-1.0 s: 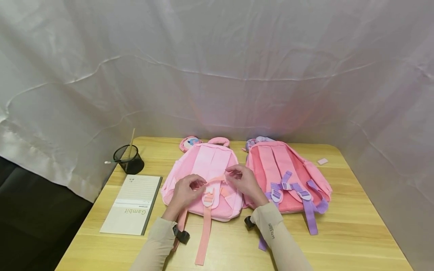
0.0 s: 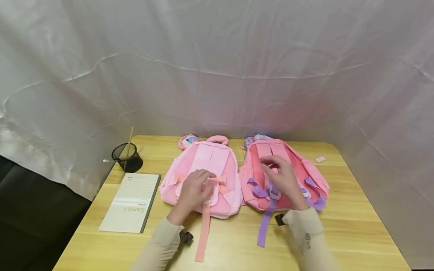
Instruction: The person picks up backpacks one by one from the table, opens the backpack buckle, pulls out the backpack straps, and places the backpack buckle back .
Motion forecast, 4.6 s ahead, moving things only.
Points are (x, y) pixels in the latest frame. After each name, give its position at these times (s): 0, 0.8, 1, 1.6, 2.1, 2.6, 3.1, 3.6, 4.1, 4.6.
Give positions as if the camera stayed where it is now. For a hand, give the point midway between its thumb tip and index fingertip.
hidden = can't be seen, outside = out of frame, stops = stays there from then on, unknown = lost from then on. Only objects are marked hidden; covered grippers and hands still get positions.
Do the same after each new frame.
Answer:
left hand: (216, 180) (282, 188) (281, 188) (281, 188) (282, 187) (282, 188) (283, 189) (281, 187) (277, 183) (275, 180)
right hand: (262, 162) (289, 186) (286, 186) (280, 190) (282, 188) (283, 190) (284, 191) (285, 189) (287, 185) (288, 180)

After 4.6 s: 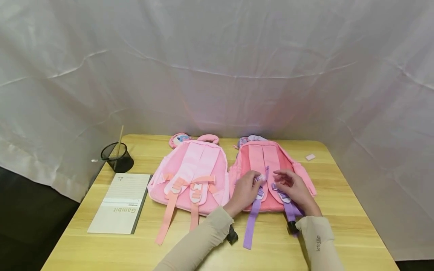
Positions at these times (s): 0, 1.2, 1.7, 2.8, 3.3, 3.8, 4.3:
right hand: (276, 178) (263, 181) stops

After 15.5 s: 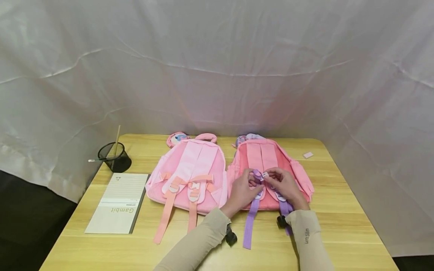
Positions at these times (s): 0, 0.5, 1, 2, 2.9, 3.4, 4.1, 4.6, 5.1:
left hand: (261, 180) (264, 182) (265, 186) (267, 183) (268, 189) (269, 181) (268, 185) (266, 186) (265, 188)
right hand: (266, 175) (268, 175) (268, 174) (270, 172) (272, 170) (273, 169) (273, 170) (290, 163) (294, 169)

